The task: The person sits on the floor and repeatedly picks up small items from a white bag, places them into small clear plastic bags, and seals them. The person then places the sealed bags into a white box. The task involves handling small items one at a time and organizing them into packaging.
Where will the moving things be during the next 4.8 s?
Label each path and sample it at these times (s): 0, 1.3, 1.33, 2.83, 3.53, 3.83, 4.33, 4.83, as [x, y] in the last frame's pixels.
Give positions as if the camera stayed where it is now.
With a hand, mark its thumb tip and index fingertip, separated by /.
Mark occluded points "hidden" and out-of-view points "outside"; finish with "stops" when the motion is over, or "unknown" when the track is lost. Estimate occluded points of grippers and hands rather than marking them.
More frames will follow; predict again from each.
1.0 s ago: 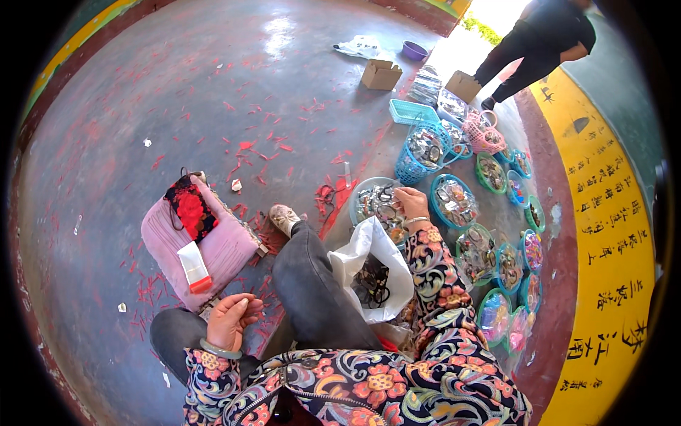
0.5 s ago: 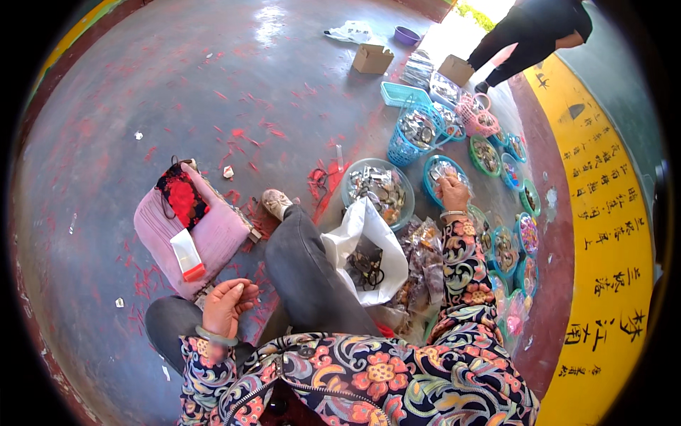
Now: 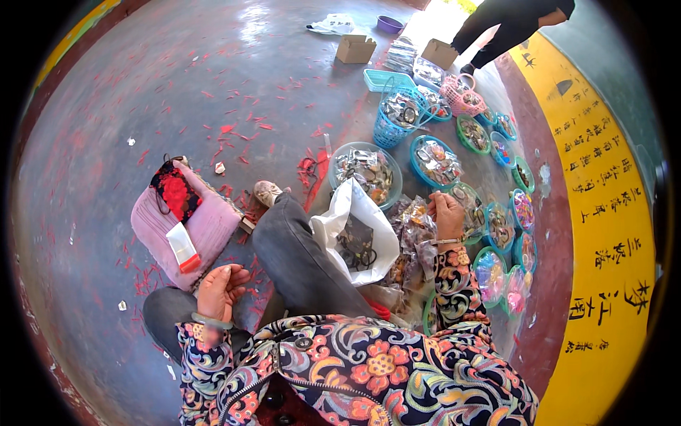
stack of small clear plastic bags with red strip: [183, 248] [188, 247] [187, 248] [228, 264] [231, 263] [232, 260] stops
left hand: [226, 268]/[236, 268] [186, 247]/[175, 249] [185, 247]/[175, 249] [216, 261]/[220, 249] [219, 260]/[225, 247] [221, 261]/[226, 247] [220, 261]/[225, 249] [225, 259]/[231, 250]
right hand: [439, 193]/[431, 199] [259, 308]/[260, 305] [259, 308]/[260, 305] [238, 246]/[237, 250] [238, 244]/[236, 246] [241, 241]/[242, 240] stops

